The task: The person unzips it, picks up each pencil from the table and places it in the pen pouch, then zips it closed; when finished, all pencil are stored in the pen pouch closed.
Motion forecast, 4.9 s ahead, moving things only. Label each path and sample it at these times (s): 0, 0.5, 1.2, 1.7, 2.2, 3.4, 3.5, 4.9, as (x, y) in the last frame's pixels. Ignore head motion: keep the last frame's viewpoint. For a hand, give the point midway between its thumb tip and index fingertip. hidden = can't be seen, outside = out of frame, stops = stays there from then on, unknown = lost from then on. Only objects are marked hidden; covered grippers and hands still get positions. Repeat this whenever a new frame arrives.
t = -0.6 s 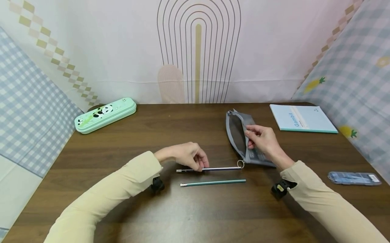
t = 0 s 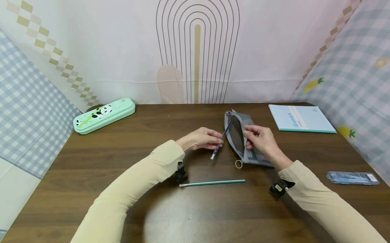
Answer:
gray mesh zipper pen pouch: (245, 138) (245, 138) (245, 138) (245, 138) (245, 138) (243, 138) (243, 138) (232, 146)
dark purple pencil: (221, 140) (236, 134) hidden hidden hidden hidden hidden hidden
teal pencil: (212, 182) (212, 182) (212, 182) (212, 182) (212, 183) (223, 138) (227, 137) hidden
left hand: (223, 140) (238, 134) (235, 143) (218, 178) (213, 182) (225, 136) (229, 134) (206, 125)
right hand: (245, 130) (244, 130) (245, 129) (245, 129) (245, 129) (243, 129) (244, 130) (235, 143)

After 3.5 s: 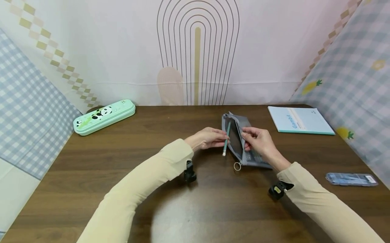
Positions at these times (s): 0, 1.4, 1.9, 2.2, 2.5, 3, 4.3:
gray mesh zipper pen pouch: (243, 140) (231, 147) (228, 149) (222, 146) (217, 144) (210, 138) (209, 136)
left hand: (229, 135) (206, 126) (201, 138) (193, 139) (190, 139) (182, 135) (238, 160)
right hand: (243, 131) (235, 144) (244, 147) (255, 151) (251, 149) (239, 143) (237, 141)

